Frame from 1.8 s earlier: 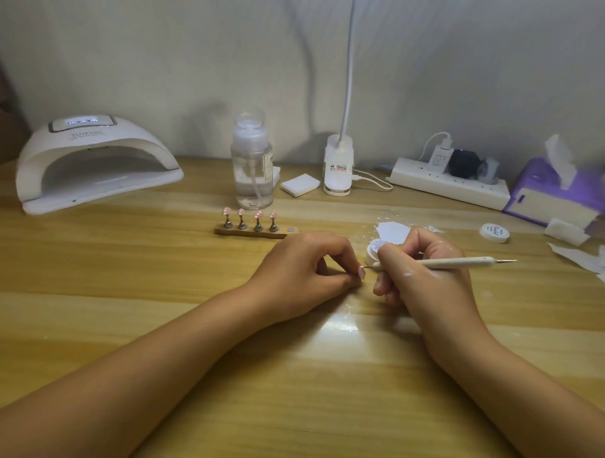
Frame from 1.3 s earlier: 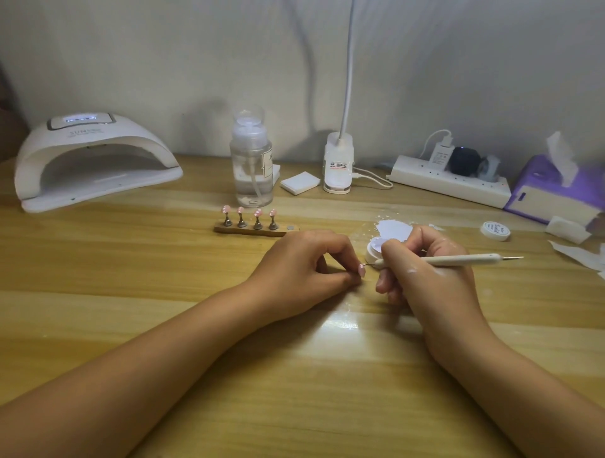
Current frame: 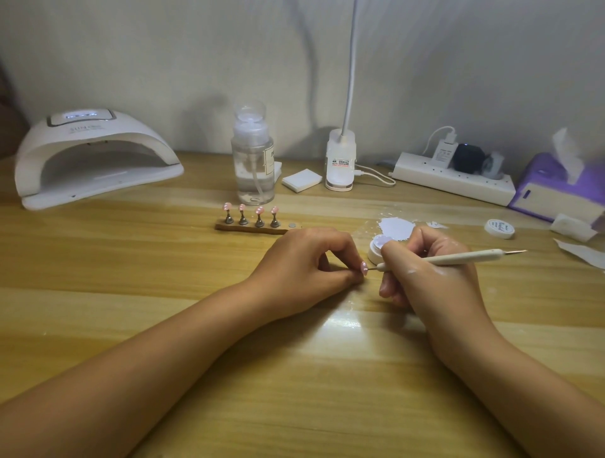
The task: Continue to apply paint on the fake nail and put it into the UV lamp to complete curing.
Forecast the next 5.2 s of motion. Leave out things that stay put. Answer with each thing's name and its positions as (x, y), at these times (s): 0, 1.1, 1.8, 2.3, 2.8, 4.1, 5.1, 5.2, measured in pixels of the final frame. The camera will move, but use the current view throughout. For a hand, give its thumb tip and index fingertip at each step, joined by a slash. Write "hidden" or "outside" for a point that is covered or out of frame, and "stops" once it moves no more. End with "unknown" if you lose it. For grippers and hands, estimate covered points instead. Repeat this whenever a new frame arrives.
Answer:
white dotting pen: (446, 260) (451, 259) (446, 259) (445, 260) (449, 259) (448, 258) (430, 263) (428, 271)
pink fake nail on a metal peg: (364, 269) (364, 269) (364, 268) (364, 268) (364, 267) (364, 268) (357, 243) (355, 240)
left hand: (360, 278)/(364, 273) (360, 278)/(365, 274) (359, 276)/(362, 275) (359, 276)/(363, 273) (359, 277)/(361, 273) (359, 277)/(363, 274) (356, 251)/(356, 244) (353, 248)/(355, 239)
right hand: (382, 247)/(405, 264) (388, 248)/(414, 267) (382, 250)/(404, 270) (382, 250)/(402, 271) (385, 249)/(410, 265) (387, 252)/(405, 271) (397, 237)/(382, 219) (390, 247)/(372, 234)

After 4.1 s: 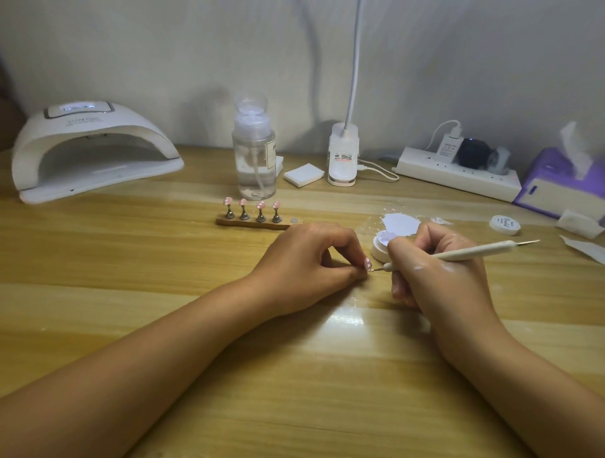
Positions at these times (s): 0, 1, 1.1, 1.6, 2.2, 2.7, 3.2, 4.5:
white dotting pen: (454, 255) (436, 260) (434, 268) (458, 268) (449, 270) (446, 270) (446, 270) (399, 279)
pink fake nail on a metal peg: (368, 264) (361, 239) (359, 236) (355, 243) (359, 262) (359, 263) (359, 263) (356, 241)
left hand: (362, 274)/(366, 271) (360, 247)/(360, 240) (356, 244)/(358, 235) (351, 250)/(355, 246) (356, 268)/(362, 264) (354, 269)/(361, 265) (356, 269)/(361, 266) (351, 243)/(368, 228)
right hand: (392, 249)/(410, 268) (403, 233)/(387, 214) (395, 243)/(377, 229) (413, 220)/(397, 208) (377, 250)/(399, 269) (374, 255)/(393, 268) (374, 256)/(393, 269) (354, 257)/(358, 243)

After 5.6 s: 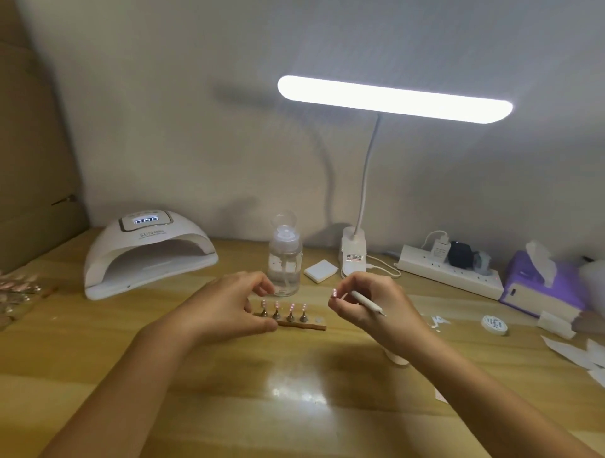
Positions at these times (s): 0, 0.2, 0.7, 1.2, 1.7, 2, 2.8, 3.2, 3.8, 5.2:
white dotting pen: (362, 300) (352, 301) (334, 307) (344, 311) (455, 314) (461, 371) (443, 350) (445, 358) stops
pink fake nail on a metal peg: (335, 294) (329, 302) (314, 309) (319, 316) (324, 318) (331, 316) (332, 307) (345, 297) (573, 396) hidden
wooden nail holder strip with fake nails: (288, 322) (289, 322) (290, 321) (291, 323) (296, 322) (303, 322) (303, 319) (315, 309) (506, 384) outside
left hand: (279, 324)/(277, 293) (278, 335)/(274, 295) (266, 323)/(267, 301) (267, 323)/(272, 309) (271, 320)/(277, 307) (280, 324)/(286, 309) (279, 328)/(281, 318) (290, 321)/(293, 307) (463, 368)/(471, 337) outside
right hand: (328, 300)/(333, 300) (327, 301)/(330, 302) (311, 307)/(316, 307) (325, 312)/(326, 302) (442, 311)/(427, 297) (471, 352)/(429, 342) (434, 346)/(436, 347) (433, 332)/(428, 312) (574, 429)/(554, 401) outside

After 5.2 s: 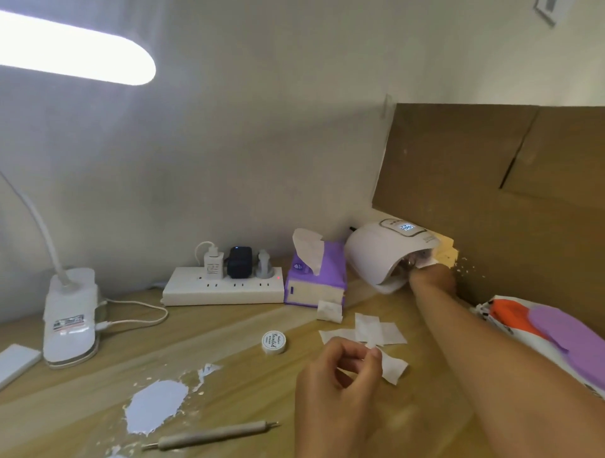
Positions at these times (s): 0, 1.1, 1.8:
wooden nail holder strip with fake nails: (416, 263) (401, 271) (407, 269)
left hand: (380, 349)/(378, 357) (370, 353)/(375, 365) (388, 357)/(386, 373)
right hand: (415, 269)/(422, 274) (412, 232)/(409, 221) (400, 277)/(409, 282)

